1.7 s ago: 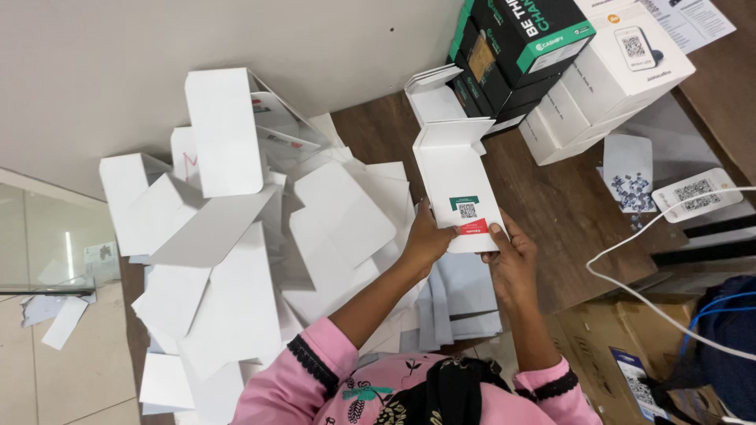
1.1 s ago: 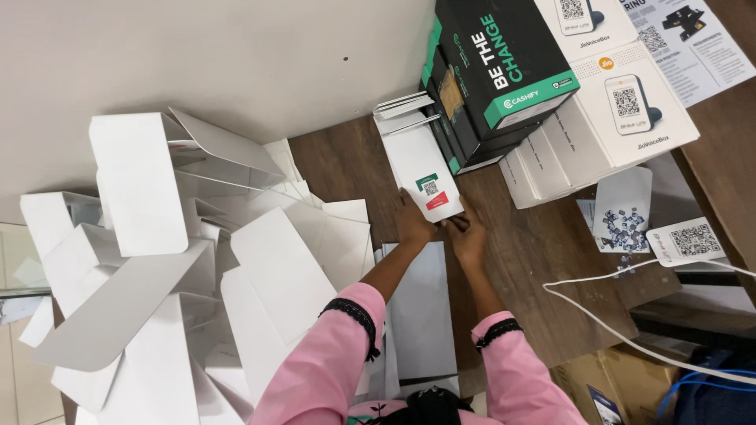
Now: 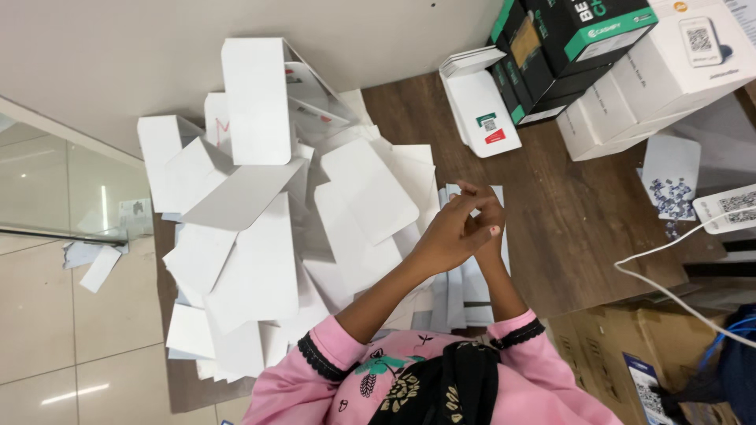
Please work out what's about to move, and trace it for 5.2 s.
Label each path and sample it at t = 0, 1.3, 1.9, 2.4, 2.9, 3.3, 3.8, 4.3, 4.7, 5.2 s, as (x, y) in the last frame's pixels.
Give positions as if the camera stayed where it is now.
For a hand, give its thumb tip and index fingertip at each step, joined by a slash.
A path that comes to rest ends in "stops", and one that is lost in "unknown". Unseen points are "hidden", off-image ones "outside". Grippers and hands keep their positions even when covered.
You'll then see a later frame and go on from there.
folded white QR card: (369, 189) (313, 236) (296, 236) (299, 208) hidden hidden hidden hidden hidden hidden
folded white QR card: (348, 242) hidden (372, 223) (332, 248) (360, 232) (444, 214) (464, 213) (473, 213) (443, 199) hidden
folded white QR card: hidden hidden hidden hidden hidden (379, 249) (402, 243) (368, 216) (377, 248) (391, 233)
left hand: (495, 232)/(489, 199) (307, 271)/(303, 236) (277, 269)/(271, 231) (302, 253)/(311, 228) (346, 263)/(345, 232) (391, 278)/(358, 252) (406, 278)/(383, 260) (354, 256)/(360, 228) (425, 298)/(437, 275) (432, 304)/(423, 277)
right hand: (456, 205)/(464, 190) (310, 328)/(312, 300) (383, 259)/(385, 254) (334, 328)/(314, 312) (391, 267)/(410, 235) (446, 249)/(449, 232) (462, 248)/(465, 230) (476, 240)/(476, 226) (454, 241)/(431, 244) (417, 257)/(416, 246)

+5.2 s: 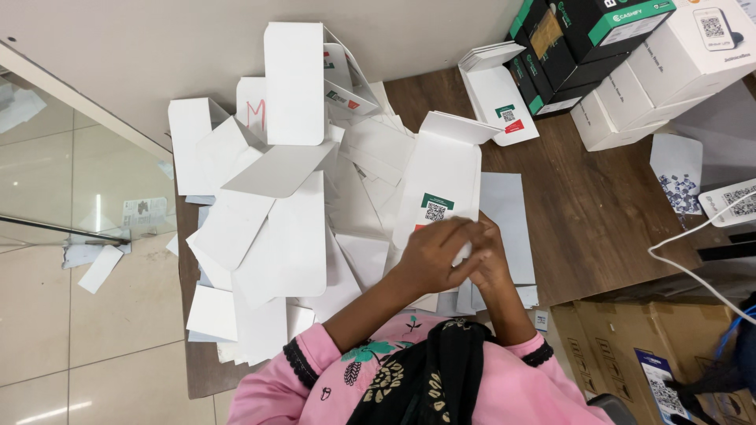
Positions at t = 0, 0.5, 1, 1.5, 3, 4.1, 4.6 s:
folded white QR card: (442, 189) (444, 187) (471, 164) (495, 92) (496, 105) stops
folded white QR card: (278, 170) (278, 170) (278, 170) (278, 170) (278, 170) (300, 179) (362, 138)
left hand: (487, 247)/(481, 221) (419, 196)/(412, 175) (448, 180)/(441, 168) (491, 139)/(477, 120) (474, 233)/(467, 191) (269, 198)/(285, 181) (317, 192)/(320, 177)
right hand: (458, 219)/(454, 212) (443, 228)/(446, 209) (482, 208)/(485, 190) (505, 146)/(517, 132) (454, 159)/(444, 163) (397, 188)/(391, 189) (461, 168)/(429, 171)

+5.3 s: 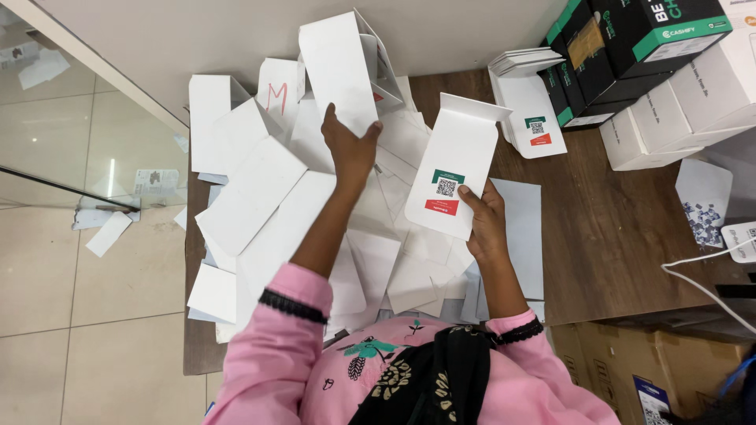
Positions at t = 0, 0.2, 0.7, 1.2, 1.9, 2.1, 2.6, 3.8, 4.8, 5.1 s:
folded white QR card: (454, 171) (455, 170) (457, 172) (473, 169) (482, 140) (478, 146) (463, 146) hidden hidden hidden
folded white QR card: (338, 73) (339, 67) (336, 48) (416, 167) (435, 179) (433, 182) (421, 182) (421, 204) hidden hidden
folded white QR card: (250, 196) (250, 196) (250, 196) (250, 196) (250, 196) (250, 196) (255, 192) (368, 209) (405, 217) (413, 209)
left hand: (380, 125)/(330, 107) (386, 116)/(316, 95) (392, 104)/(318, 77) (376, 179)/(415, 178) (388, 202)/(374, 182) (300, 191)/(259, 159) (246, 219)/(199, 198) (312, 238)/(324, 219) (393, 201)/(374, 180) (402, 201)/(384, 178)
right hand: (460, 188)/(461, 175) (463, 188)/(464, 174) (465, 188)/(466, 175) (481, 178)/(469, 173) (443, 198)/(451, 176) (443, 199)/(450, 178) (431, 198)/(438, 178) (444, 194)/(440, 179) (441, 203)/(424, 193) (433, 205)/(435, 181)

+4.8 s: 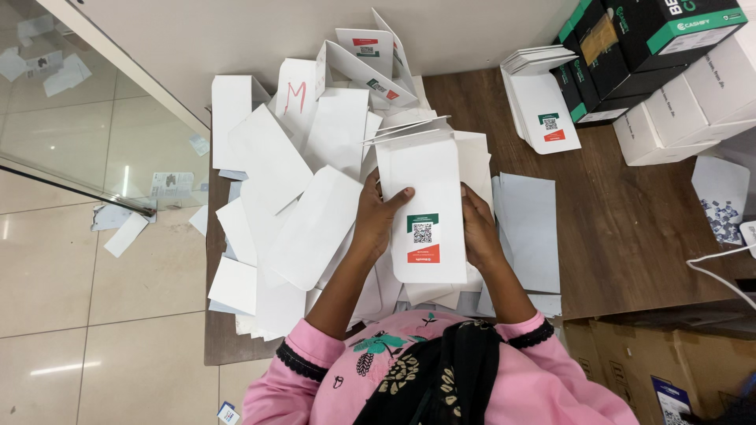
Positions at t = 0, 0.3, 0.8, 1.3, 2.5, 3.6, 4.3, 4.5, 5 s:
folded white QR card: (423, 207) (431, 199) (459, 190) (529, 146) (547, 111) stops
folded white QR card: (313, 227) (313, 227) (313, 227) (313, 227) (313, 227) (313, 227) (329, 228) (337, 227) (358, 232)
folded white QR card with inverted label: (269, 156) (269, 156) (269, 156) (269, 156) (269, 156) (269, 156) (269, 156) (269, 156) (184, 183)
left hand: (412, 190)/(391, 171) (420, 191)/(401, 169) (438, 175)/(430, 157) (505, 152)/(498, 134) (540, 160)/(539, 160) (296, 210)/(272, 194) (316, 228)/(300, 208) (321, 218)/(316, 201) (295, 192)/(279, 180)
right hand: (460, 192)/(442, 184) (452, 194)/(453, 171) (472, 204)/(476, 175) (550, 185)/(546, 170) (537, 168)/(542, 166) (405, 197)/(403, 191) (373, 222)/(373, 214) (367, 222)/(379, 206) (357, 229)/(381, 194)

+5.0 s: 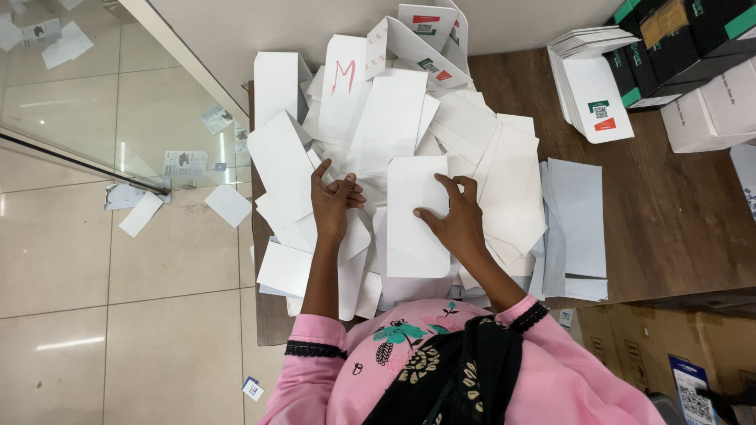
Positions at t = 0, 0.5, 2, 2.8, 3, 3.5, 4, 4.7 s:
folded white QR card: (418, 216) (423, 215) (482, 183) (482, 183) (482, 183) (482, 183) (482, 183) hidden
folded white QR card with inverted label: (283, 163) (281, 163) (288, 149) (382, 142) (404, 142) (426, 170) (436, 182) (525, 208)
folded white QR card: hidden hidden hidden (414, 197) (445, 229) (529, 206) (479, 191) hidden
left hand: (353, 175)/(331, 163) (322, 168)/(325, 164) (337, 173)/(344, 174) (390, 185)/(412, 174) (405, 187)/(426, 178) (427, 201)/(421, 183) (436, 218)/(426, 193) (524, 248)/(507, 212)
right hand: (416, 213)/(440, 178) (442, 193)/(452, 172) (318, 164)/(328, 168) (403, 237)/(413, 199) (449, 232)/(481, 189) (554, 213)/(552, 209) (498, 210)/(506, 193) (539, 216)/(536, 197)

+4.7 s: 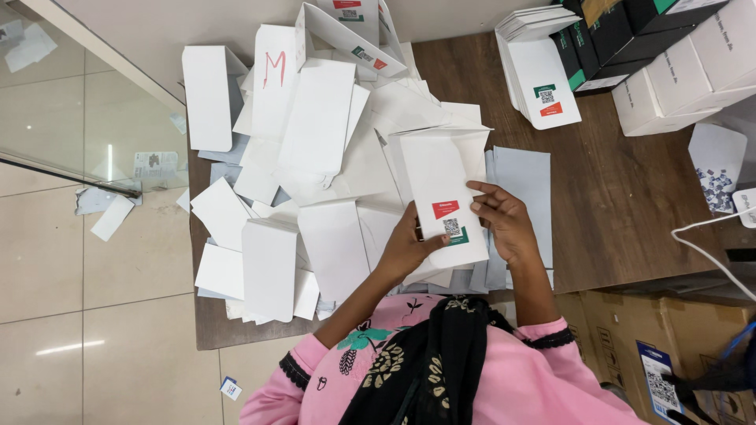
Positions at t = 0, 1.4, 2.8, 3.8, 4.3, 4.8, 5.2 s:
folded white QR card with inverted label: (443, 198) (440, 169) (539, 71) (544, 79) stops
left hand: (449, 240)/(436, 203) (451, 217)/(404, 181) (531, 134)/(518, 104) (437, 125)/(435, 105) (304, 217)/(292, 198) (300, 223)/(275, 192) (291, 252)/(254, 223)
right hand: (470, 205)/(468, 185) (459, 178)/(461, 162) (533, 125)/(563, 104) (453, 165)/(459, 155) (377, 224)/(391, 218) (396, 225)/(428, 208) (384, 244)/(394, 235)

